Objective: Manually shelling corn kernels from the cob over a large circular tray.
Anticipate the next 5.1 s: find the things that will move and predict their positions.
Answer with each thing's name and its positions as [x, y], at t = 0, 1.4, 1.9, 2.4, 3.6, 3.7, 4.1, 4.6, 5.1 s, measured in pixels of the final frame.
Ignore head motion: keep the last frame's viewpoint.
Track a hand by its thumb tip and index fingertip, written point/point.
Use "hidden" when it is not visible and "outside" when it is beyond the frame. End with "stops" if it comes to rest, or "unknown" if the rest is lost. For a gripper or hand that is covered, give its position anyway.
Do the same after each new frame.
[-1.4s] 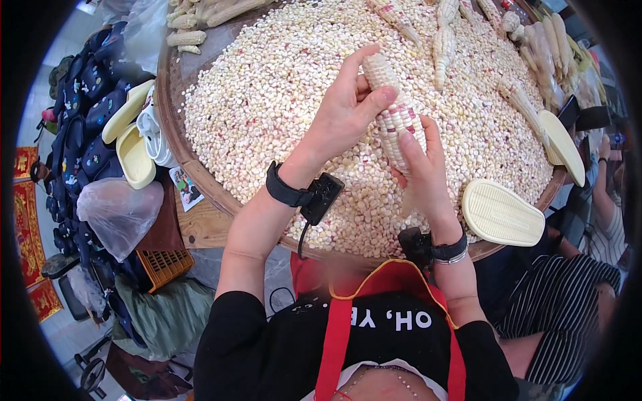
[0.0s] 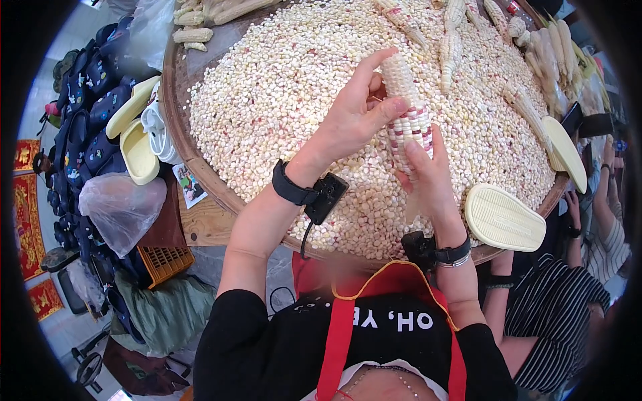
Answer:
left hand: [405, 104]/[393, 53] [396, 89]/[386, 55] [413, 117]/[393, 55] [405, 106]/[388, 56] [399, 97]/[387, 52] [396, 97]/[387, 52] [396, 96]/[384, 53] [403, 101]/[380, 54] [401, 97]/[385, 51]
right hand: [404, 138]/[408, 125] [421, 132]/[398, 133] [407, 134]/[408, 122] [405, 140]/[402, 123] [394, 143]/[416, 116] [393, 144]/[414, 118] [390, 145]/[415, 115] [389, 146]/[416, 112] [390, 148]/[398, 118]

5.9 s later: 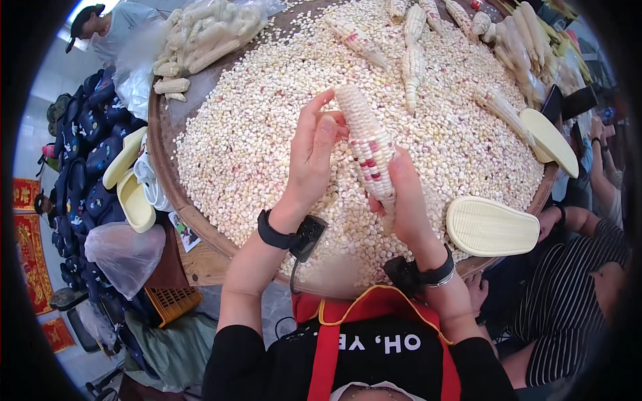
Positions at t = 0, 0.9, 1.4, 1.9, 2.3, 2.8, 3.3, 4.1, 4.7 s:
partly shelled white and purple corn cob: [368, 145] [361, 151] [393, 131] [418, 121] [383, 125] [413, 134] [408, 146] [368, 155] [359, 141]
left hand: [328, 117]/[330, 92] [343, 123]/[336, 91] [377, 175]/[368, 120] [380, 177]/[376, 135] [376, 185]/[365, 130] [393, 173]/[387, 126] [370, 143]/[394, 155] [367, 139]/[366, 127] [353, 142]/[329, 82]
right hand: [394, 156]/[375, 149] [370, 172]/[368, 154] [401, 146]/[391, 127] [425, 130]/[415, 113] [388, 154]/[396, 120] [420, 145]/[422, 120] [403, 152]/[406, 124] [349, 189]/[367, 147] [356, 185]/[369, 147]

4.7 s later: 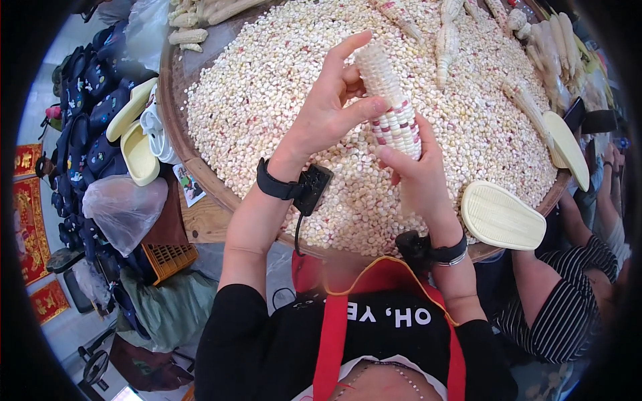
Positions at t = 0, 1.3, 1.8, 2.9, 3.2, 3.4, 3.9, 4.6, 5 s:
partly shelled white and purple corn cob: [389, 103] [404, 99] [394, 103] [390, 104] [386, 103] [385, 105] [394, 104] [393, 104] [388, 106]
left hand: [385, 103]/[366, 39] [383, 89]/[376, 44] [387, 94]/[373, 43] [396, 98]/[366, 44] [386, 85]/[362, 43] [374, 81]/[358, 40] [381, 84]/[347, 38] [388, 91]/[361, 38] [382, 82]/[356, 39]
right hand: [381, 148]/[395, 113] [390, 140]/[397, 121] [379, 149]/[395, 119] [380, 148]/[413, 107] [383, 149]/[414, 103] [389, 150]/[390, 117] [390, 147]/[405, 116] [384, 148]/[412, 104] [383, 145]/[410, 105]

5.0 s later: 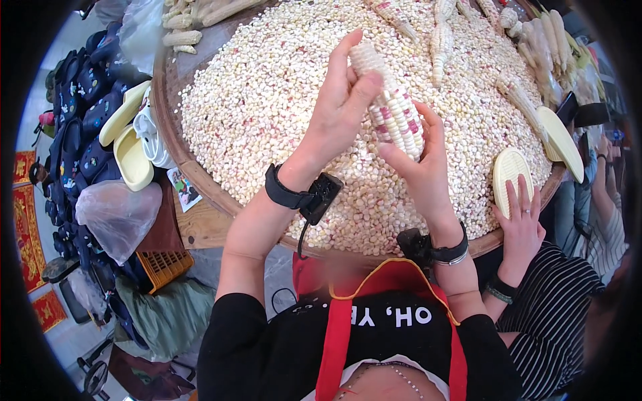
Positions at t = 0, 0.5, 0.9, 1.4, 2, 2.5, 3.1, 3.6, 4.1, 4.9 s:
partly shelled white and purple corn cob: [388, 103] [390, 111] [391, 109] [394, 103] [375, 107] [389, 108] stops
left hand: [383, 80]/[356, 37] [393, 96]/[373, 51] [395, 96]/[375, 53] [389, 92]/[374, 42] [360, 84]/[358, 50] [376, 83]/[363, 50] [397, 98]/[370, 52] [393, 99]/[372, 49] [376, 76]/[395, 69] [387, 94]/[395, 67]
right hand: [384, 143]/[409, 103] [378, 153]/[394, 119] [380, 148]/[393, 117] [386, 142]/[406, 109] [372, 149]/[392, 110] [383, 154]/[397, 110] [382, 146]/[409, 98] [382, 146]/[406, 113] [384, 143]/[416, 107] [384, 146]/[408, 117]

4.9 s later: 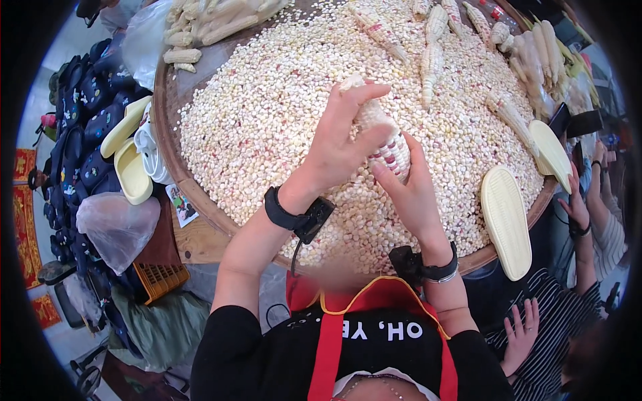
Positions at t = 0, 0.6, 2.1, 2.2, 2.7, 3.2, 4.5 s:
left hand: [373, 118]/[380, 93] [372, 125]/[368, 93] [355, 100]/[373, 91] [365, 107]/[379, 99] [363, 104]/[370, 100] [369, 110]/[346, 65] [369, 113]/[377, 83]
right hand: [371, 168]/[395, 139] [372, 173]/[397, 137] [387, 159]/[384, 138] [400, 153]/[381, 142] [420, 145]/[366, 158] [395, 151]/[406, 133] [417, 143]/[400, 131]

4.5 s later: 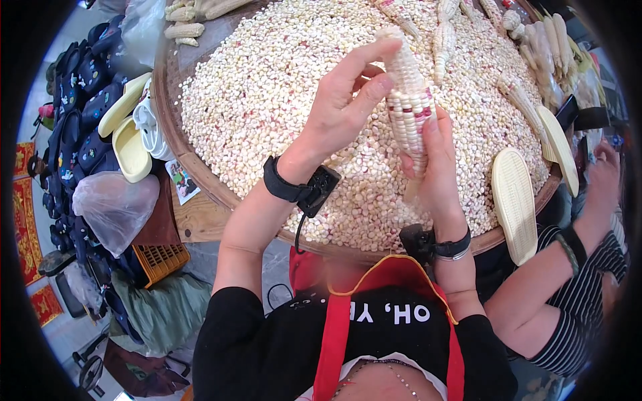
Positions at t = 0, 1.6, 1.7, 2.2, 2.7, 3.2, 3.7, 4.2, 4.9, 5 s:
left hand: [387, 80]/[395, 50] [373, 72]/[363, 28] [374, 75]/[345, 20] [405, 99]/[377, 31] [397, 92]/[381, 39] [402, 96]/[388, 44] [394, 91]/[409, 78] [384, 80]/[392, 51] [403, 97]/[372, 43] [399, 94]/[369, 42]
right hand: [434, 115]/[414, 104] [441, 116]/[386, 123] [448, 114]/[396, 115] [440, 116]/[400, 119] [434, 117]/[400, 119] [436, 116]/[397, 116] [431, 115]/[403, 113] [444, 114]/[392, 124] [383, 138]/[407, 109] [382, 138]/[408, 109]

